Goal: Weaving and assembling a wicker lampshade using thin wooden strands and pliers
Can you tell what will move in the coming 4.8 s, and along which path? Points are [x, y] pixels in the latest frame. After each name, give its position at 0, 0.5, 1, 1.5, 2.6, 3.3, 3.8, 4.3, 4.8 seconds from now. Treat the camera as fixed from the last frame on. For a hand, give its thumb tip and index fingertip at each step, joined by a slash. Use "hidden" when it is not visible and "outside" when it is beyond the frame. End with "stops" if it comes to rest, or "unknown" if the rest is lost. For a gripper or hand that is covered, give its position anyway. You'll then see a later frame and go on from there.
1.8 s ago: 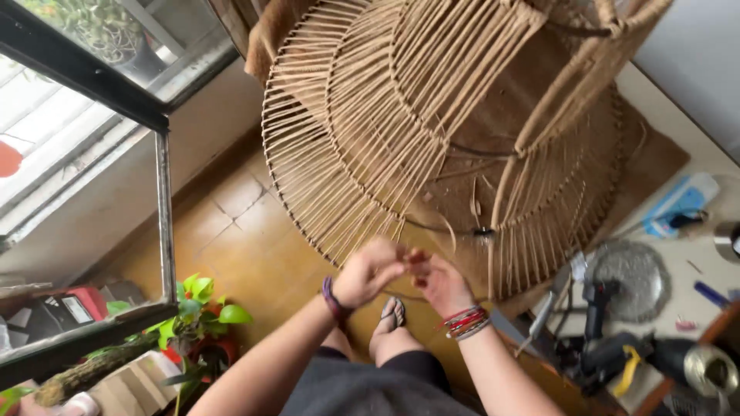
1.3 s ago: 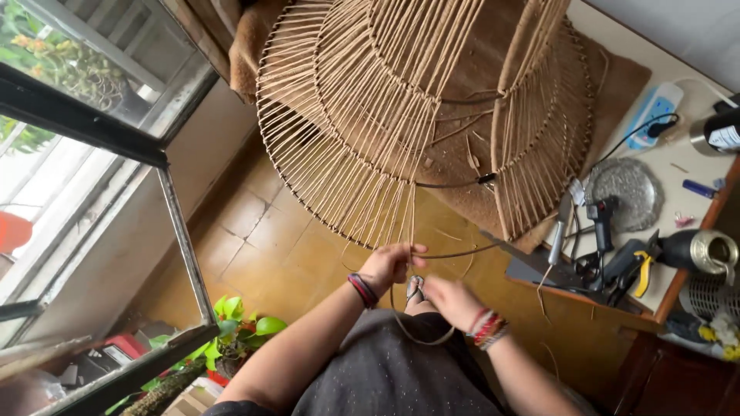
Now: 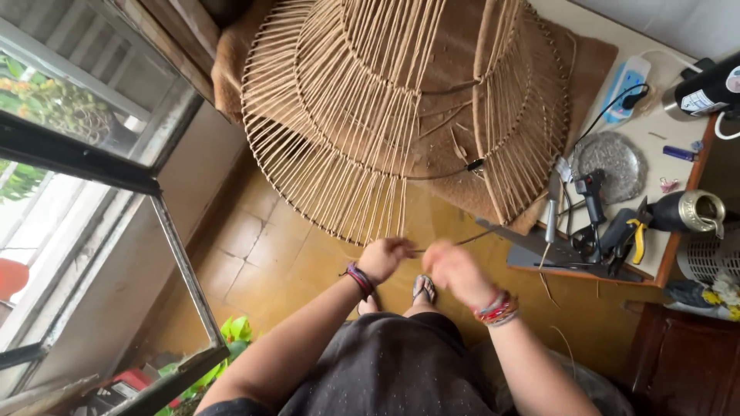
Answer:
long tan wicker strand: [414, 250] [416, 270] [410, 251] [407, 275] [404, 198] [429, 121] [423, 172] [458, 163] [454, 190]
left hand: [412, 246]/[412, 247] [407, 234]/[423, 242] [420, 248]/[412, 252] [401, 227]/[424, 243] [403, 244]/[406, 220] [439, 130]/[433, 126] [441, 71]/[432, 80] [432, 204]/[428, 218] [430, 213]/[421, 218]
right hand: [430, 270]/[432, 282] [423, 280]/[426, 288] [421, 268]/[411, 261] [430, 269]/[429, 260] [429, 181]/[422, 182] [434, 59]/[431, 71] [427, 118]/[424, 124] [465, 94]/[440, 114] [438, 235]/[438, 234]

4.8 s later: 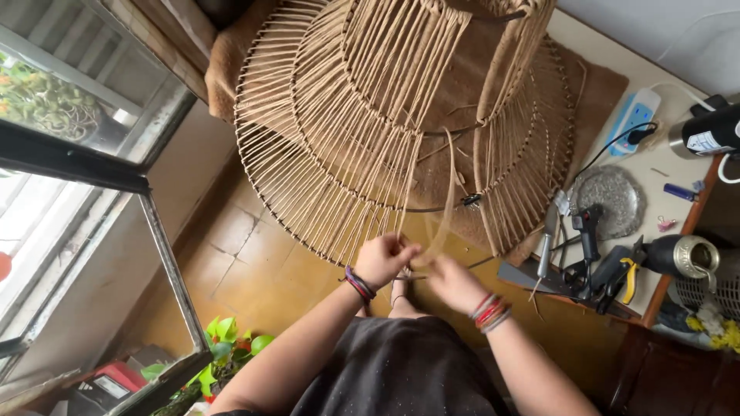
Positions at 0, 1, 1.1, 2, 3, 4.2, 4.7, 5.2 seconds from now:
long tan wicker strand: [444, 225] [450, 201] [418, 340] [447, 339] [410, 201] [422, 227] [462, 344] [451, 279]
left hand: [418, 248]/[408, 251] [412, 256]/[399, 246] [415, 247]/[413, 254] [423, 247]/[431, 256] [404, 220]/[417, 225] [421, 232]/[429, 238] [398, 262]/[406, 264] [415, 281]/[401, 287]
right hand: [424, 273]/[424, 270] [449, 261]/[434, 256] [427, 301]/[430, 313] [448, 298]/[446, 290] [440, 305]/[433, 284] [423, 192]/[417, 201] [477, 284]/[466, 292] [455, 249]/[437, 247]

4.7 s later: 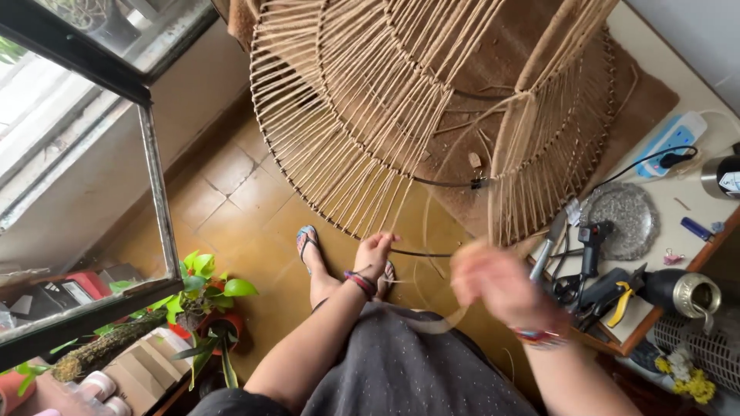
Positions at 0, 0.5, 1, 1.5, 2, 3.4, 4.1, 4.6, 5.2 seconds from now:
long tan wicker strand: [439, 324] [444, 256] [463, 180] [429, 280] [412, 254] [403, 268] [392, 236] [381, 319] [387, 318]
left hand: [392, 231]/[400, 235] [405, 253]/[390, 257] [404, 257]/[389, 256] [406, 259]/[393, 261] [411, 255]/[405, 261] [389, 251]/[395, 250] [388, 209]/[385, 199] [377, 263]/[388, 272] [386, 276]/[378, 278]
right hand: [473, 262]/[459, 267] [457, 223]/[439, 217] [454, 215]/[438, 208] [455, 240]/[440, 248] [432, 272]/[427, 278] [424, 254]/[419, 247] [397, 224]/[394, 228] [394, 323]/[392, 329] [398, 306]/[389, 308]

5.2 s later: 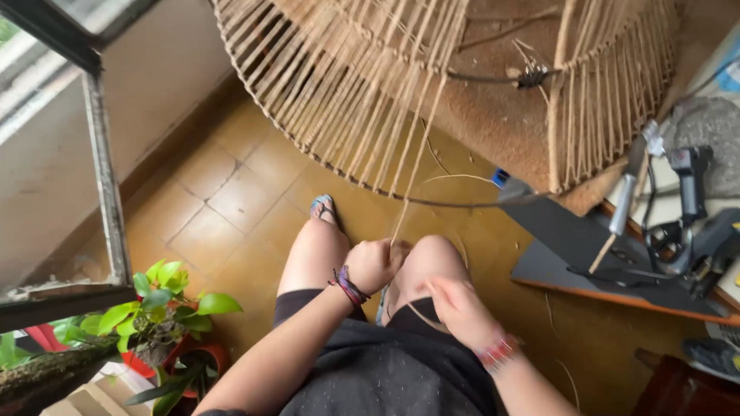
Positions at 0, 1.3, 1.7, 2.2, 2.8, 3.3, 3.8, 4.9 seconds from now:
long tan wicker strand: [414, 310] [397, 226] [399, 222] [402, 232] [408, 202] [413, 183] [435, 96] [478, 111]
left hand: [405, 253]/[394, 259] [406, 254]/[390, 262] [409, 259]/[394, 258] [400, 250]/[398, 240] [403, 181]/[404, 192] [419, 145]/[414, 156] [429, 104]/[428, 110] [457, 118]/[444, 142]
right hand: [431, 286]/[417, 293] [438, 271]/[425, 267] [432, 270]/[421, 252] [427, 278]/[413, 272] [417, 238]/[408, 239] [420, 176]/[422, 174] [458, 73]/[455, 90] [529, 45]/[471, 64]

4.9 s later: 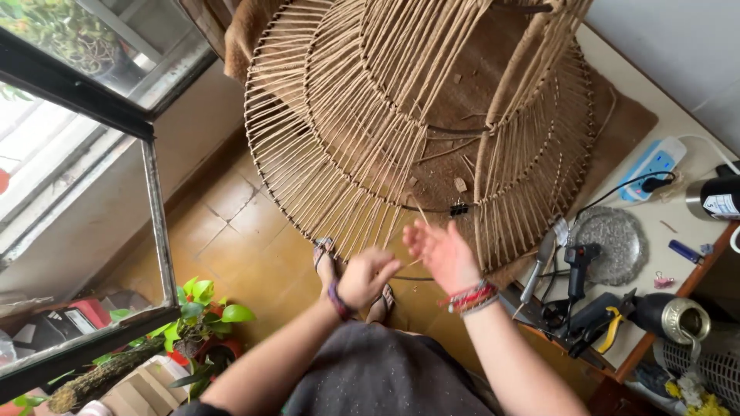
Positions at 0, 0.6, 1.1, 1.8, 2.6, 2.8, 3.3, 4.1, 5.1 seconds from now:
long tan wicker strand: [414, 257] [437, 238] [423, 234] [404, 296] [403, 278] [421, 269] [392, 245] [387, 263] [388, 235]
black binder clip: [459, 209] [459, 209] [459, 209] [459, 209] [459, 209] [459, 209] [497, 227] [551, 252] hidden
left hand: [399, 262]/[393, 271] [403, 275]/[389, 270] [403, 273]/[385, 257] [403, 264]/[409, 269] [403, 272]/[404, 263] [408, 267]/[399, 270] [412, 283]/[395, 265] [384, 262]/[390, 253] [408, 246]/[399, 216]
right hand: [448, 220]/[414, 222] [410, 288]/[399, 270] [427, 271]/[419, 255] [418, 312]/[420, 318] [424, 296]/[416, 297] [431, 293]/[431, 283] [458, 214]/[450, 203] [536, 252]/[542, 255] [407, 201]/[405, 206]

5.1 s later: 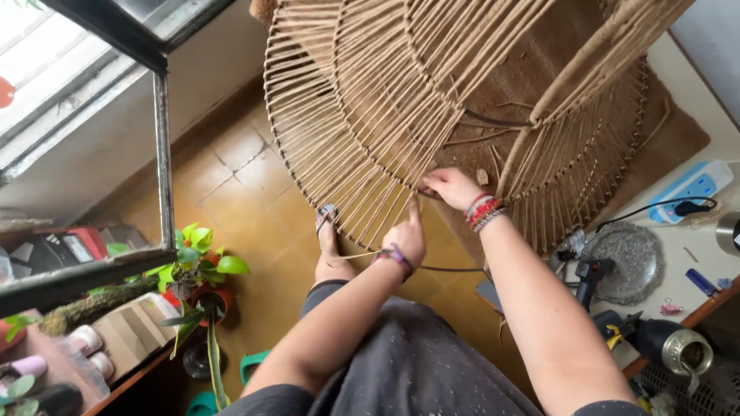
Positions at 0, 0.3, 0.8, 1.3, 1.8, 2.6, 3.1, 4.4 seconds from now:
long tan wicker strand: [399, 220] [425, 187] [404, 210] [486, 149] [468, 243] [439, 263] [468, 199] [464, 132]
left hand: [417, 233]/[413, 200] [443, 237]/[429, 209] [479, 119]/[470, 112] [468, 140]/[454, 145] [418, 215]/[412, 206] [420, 243]/[406, 225] [412, 237]/[404, 213] [468, 190]/[457, 159]
right hand: [425, 188]/[422, 192] [428, 164]/[427, 164] [478, 79]/[471, 93] [514, 127]/[500, 141] [520, 177]/[482, 179] [440, 254]/[438, 220] [463, 249]/[447, 227] [498, 117]/[486, 116]

